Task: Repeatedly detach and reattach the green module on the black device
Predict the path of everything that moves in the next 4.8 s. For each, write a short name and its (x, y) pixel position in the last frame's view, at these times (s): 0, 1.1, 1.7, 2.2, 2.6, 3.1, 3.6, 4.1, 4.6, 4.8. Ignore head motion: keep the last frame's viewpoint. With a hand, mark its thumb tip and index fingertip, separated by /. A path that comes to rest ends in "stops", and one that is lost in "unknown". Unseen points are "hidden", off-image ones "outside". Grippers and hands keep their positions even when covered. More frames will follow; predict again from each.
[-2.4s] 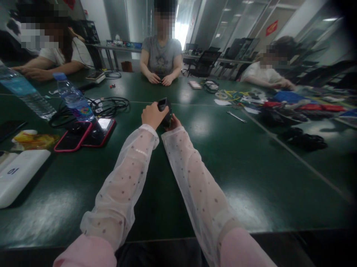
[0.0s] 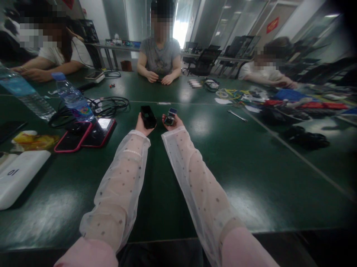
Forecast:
black plastic device shell: (148, 117) hidden (151, 118) (149, 119) (148, 119) (148, 119) (149, 119) (151, 118) (157, 118) (160, 118)
green circuit board module: (170, 117) (158, 109) (155, 110) (156, 111) (148, 114) (149, 114) (149, 114) (153, 115) (161, 116) hidden
right hand: (175, 114)/(169, 113) (160, 102)/(163, 99) (154, 109)/(158, 102) (153, 108)/(157, 104) (167, 110)/(165, 112) (175, 115)/(171, 114) (175, 115)/(171, 114) (174, 114)/(170, 114) stops

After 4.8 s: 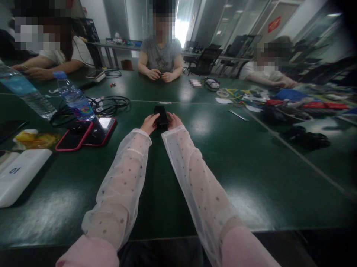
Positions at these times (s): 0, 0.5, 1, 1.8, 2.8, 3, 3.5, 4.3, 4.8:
black plastic device shell: (161, 117) (163, 116) (164, 113) (164, 110) (153, 113) (150, 115) stops
left hand: (160, 114)/(158, 115) (166, 118)/(163, 112) (170, 117)/(164, 111) (168, 112)/(162, 104) (148, 103)/(160, 111) (145, 108)/(156, 113) (146, 107)/(155, 112) (144, 111)/(154, 113) (144, 111)/(154, 113)

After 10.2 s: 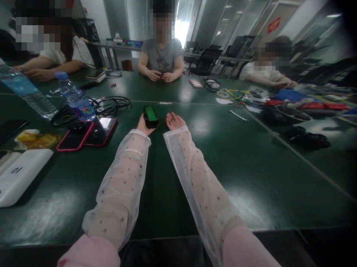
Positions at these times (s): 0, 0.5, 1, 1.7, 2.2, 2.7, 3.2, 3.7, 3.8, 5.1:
black plastic device shell: (150, 118) (151, 117) (154, 117) (163, 116) (164, 113) (162, 108) (149, 112) (151, 117) stops
green circuit board module: (150, 113) (152, 114) (157, 115) hidden hidden (168, 119) (168, 116) stops
left hand: (144, 113)/(153, 113) (145, 112)/(154, 113) (151, 111)/(157, 112) (164, 114)/(162, 116) (168, 114)/(162, 114) (161, 108)/(157, 108) (142, 104)/(153, 109) (146, 110)/(159, 112) stops
right hand: (176, 116)/(174, 113) (173, 114)/(170, 113) (171, 115)/(167, 114) (170, 114)/(167, 113) (171, 114)/(166, 113) (170, 115)/(167, 114) (172, 116)/(166, 113) stops

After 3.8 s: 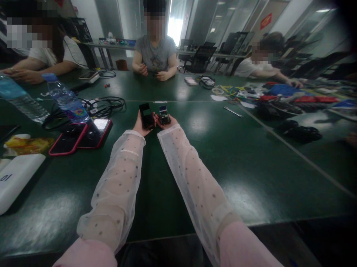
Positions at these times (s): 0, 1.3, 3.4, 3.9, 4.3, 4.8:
green circuit board module: (163, 115) (163, 115) (162, 105) (150, 107) (147, 113) (146, 114)
right hand: (167, 115)/(159, 113) (166, 114)/(159, 113) (164, 102)/(164, 98) (150, 108)/(152, 103) (150, 104)/(149, 103) (169, 115)/(166, 113)

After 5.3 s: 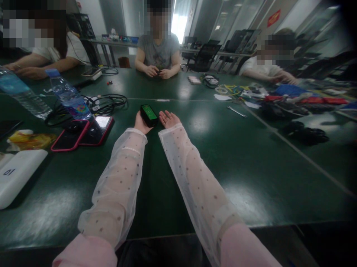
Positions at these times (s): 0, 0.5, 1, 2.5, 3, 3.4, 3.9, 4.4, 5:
black plastic device shell: (148, 116) (152, 116) (157, 116) (161, 112) (158, 103) (143, 115) (140, 113) (143, 111) (143, 112)
green circuit board module: (149, 112) (154, 112) hidden hidden (166, 113) stops
left hand: (141, 110)/(151, 110) (147, 110)/(154, 110) (155, 112)/(154, 113) (166, 111)/(160, 112) (158, 103)/(154, 102) (134, 106)/(146, 110) (130, 104)/(144, 108) (130, 101)/(146, 106) (129, 105)/(146, 107)

